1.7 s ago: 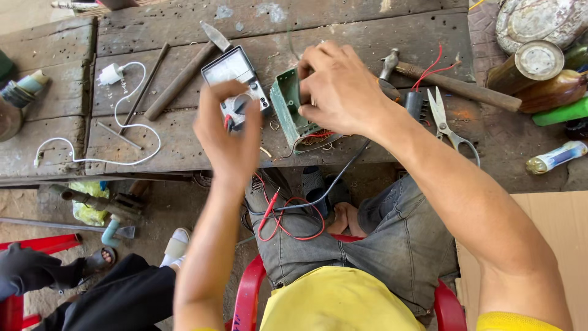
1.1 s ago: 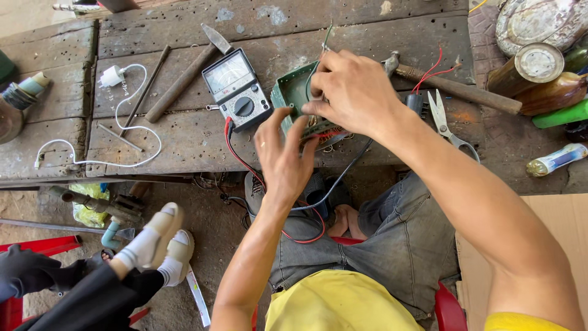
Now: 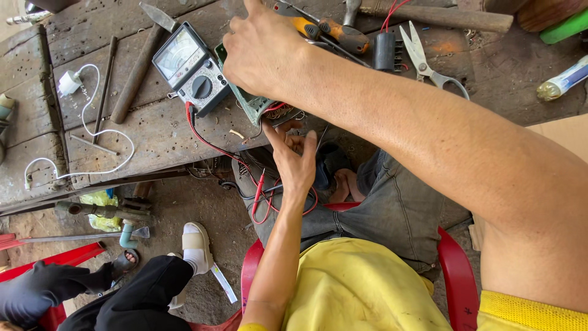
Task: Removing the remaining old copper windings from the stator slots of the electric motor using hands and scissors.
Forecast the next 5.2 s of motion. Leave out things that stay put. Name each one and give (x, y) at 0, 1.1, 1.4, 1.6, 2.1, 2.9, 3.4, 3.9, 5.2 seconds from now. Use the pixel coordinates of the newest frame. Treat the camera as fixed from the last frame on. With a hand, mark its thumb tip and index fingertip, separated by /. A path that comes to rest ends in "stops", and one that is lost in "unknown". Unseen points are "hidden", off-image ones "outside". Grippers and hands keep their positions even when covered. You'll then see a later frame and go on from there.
green electric motor housing: (250, 95) (245, 75) (247, 77) (242, 59) (273, 63) (284, 97) (289, 114) (259, 75) (258, 91)
left hand: (311, 133)/(275, 116) (291, 99)/(291, 96) (295, 106)/(295, 102) (291, 106)/(293, 99) (294, 107)/(292, 105) unknown
right hand: (254, 69)/(256, 71) (311, 102)/(310, 99) (307, 102)/(310, 100) (301, 102)/(314, 107) (299, 111)/(305, 110) unknown

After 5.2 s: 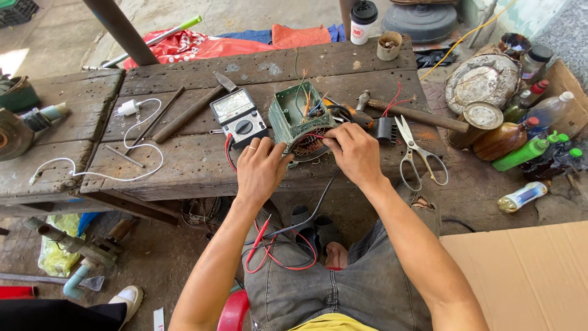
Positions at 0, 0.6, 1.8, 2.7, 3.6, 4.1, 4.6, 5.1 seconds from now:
green electric motor housing: (301, 121) (305, 121) (312, 99) (305, 104) (311, 108) (310, 119) (315, 102) (316, 114)
left hand: (295, 157)/(283, 148) (294, 165)/(290, 168) (314, 111)/(313, 107) (309, 116)/(311, 115) (306, 103)/(306, 104) (300, 75)/(298, 80) (306, 109)/(310, 108) (305, 110)/(315, 109)
right hand: (324, 137)/(328, 136) (324, 157)/(322, 138) (325, 144)/(325, 155) (324, 142)/(323, 150) (327, 133)/(327, 135) (320, 142)/(322, 144) (324, 133)/(329, 132) (321, 144)/(320, 146)

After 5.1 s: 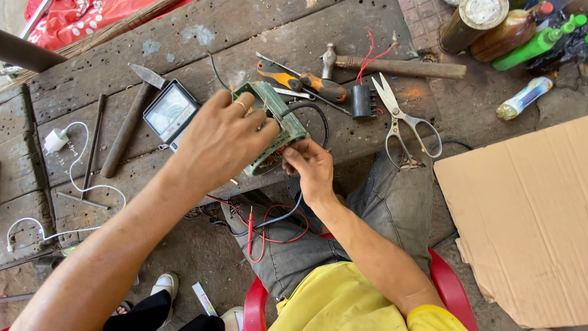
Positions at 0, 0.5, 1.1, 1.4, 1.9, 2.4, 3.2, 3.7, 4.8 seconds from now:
green electric motor housing: (266, 127) (270, 128) (254, 125) (256, 127) (260, 130) (256, 131) (255, 130) (253, 131) (242, 138)
left hand: (249, 134)/(263, 129) (253, 116)/(268, 113) (273, 144)/(210, 125) (279, 153)/(200, 123) (256, 114)/(243, 128) (256, 171)/(216, 145) (265, 165)/(225, 147) (264, 167)/(229, 147) (255, 165)/(227, 148)
right hand: (286, 151)/(285, 153) (284, 150)/(290, 145) (290, 146)/(292, 145) (289, 145)/(295, 146) (288, 145)/(295, 143) (272, 171)/(276, 170) (295, 146)/(298, 143) (287, 155)/(299, 141) (246, 178)/(277, 135)

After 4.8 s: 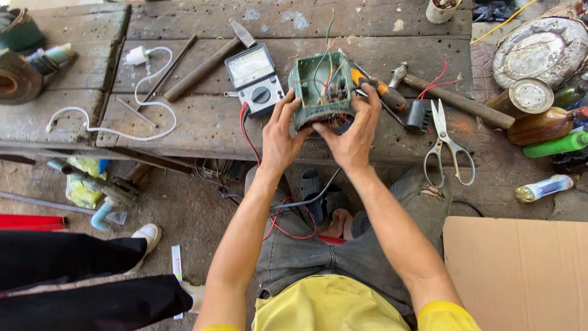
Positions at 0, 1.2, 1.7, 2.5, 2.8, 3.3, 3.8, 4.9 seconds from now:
green electric motor housing: (322, 90) (321, 109) stops
red and black multimeter test leads: (276, 222) (277, 231) (290, 243) (246, 238) (196, 237) (192, 211) (217, 260) (192, 142)
left hand: (312, 126)/(301, 99) (276, 247)/(274, 241) (270, 260)/(262, 236) (224, 214)/(223, 205) (133, 152)/(134, 153) (115, 126)/(121, 116) (189, 261)/(228, 218) (242, 114)/(237, 102)
right hand: (313, 123)/(352, 98) (318, 248)/(311, 231) (342, 269)/(334, 263) (269, 288)/(260, 283) (276, 298)/(271, 280) (227, 275)/(229, 279) (189, 239)/(188, 228) (328, 193)/(326, 185)

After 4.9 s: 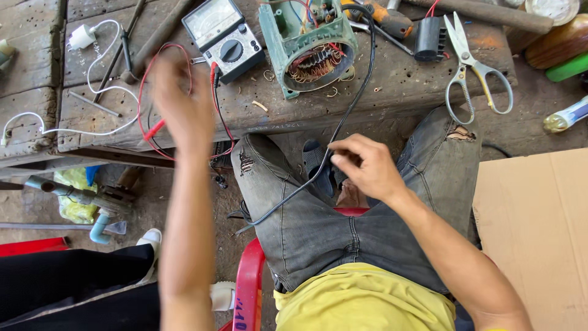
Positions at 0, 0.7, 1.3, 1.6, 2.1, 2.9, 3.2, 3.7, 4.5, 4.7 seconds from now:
red and black multimeter test leads: (156, 124) (169, 119) stops
left hand: (208, 76)/(197, 60) (329, 109)/(285, 84) (306, 122)/(288, 102) (301, 122)/(290, 104) (300, 124)/(295, 105) (321, 110)/(289, 82) (316, 110)/(289, 84) (316, 108)/(288, 81) (296, 110)/(279, 94) (285, 95)/(263, 68)
right hand: (332, 156)/(327, 147) (350, 167)/(344, 158) (293, 83)/(297, 79) (300, 80)/(305, 82) (310, 82)/(309, 91) (315, 74)/(310, 71) (311, 73)/(308, 69) (306, 73)/(305, 68) (287, 63)/(296, 64) (294, 65)/(298, 69)

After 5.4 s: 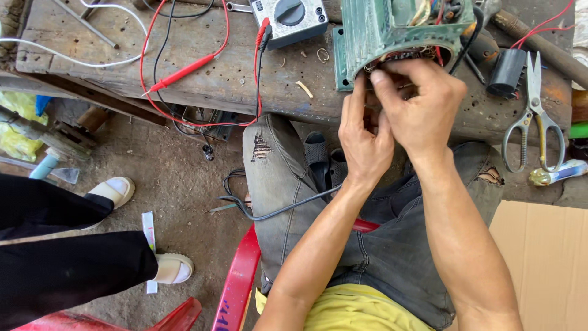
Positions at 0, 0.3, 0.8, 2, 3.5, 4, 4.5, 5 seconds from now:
green electric motor housing: (402, 39) (405, 35) (403, 29) (407, 19) (407, 19) (405, 19) (405, 15) (410, 6)
left hand: (383, 106)/(358, 71) (368, 111)/(366, 86) (351, 87)/(347, 87) (364, 74)/(365, 78) (358, 86)/(361, 78) (359, 93)/(360, 79) (355, 93)/(355, 81) outside
right hand: (379, 70)/(385, 68) (378, 68)/(381, 70) (388, 75)/(392, 70) (387, 65)/(402, 69) (386, 70)/(388, 79) (389, 66)/(392, 74) (385, 77)/(390, 77) (447, 65)/(470, 24)

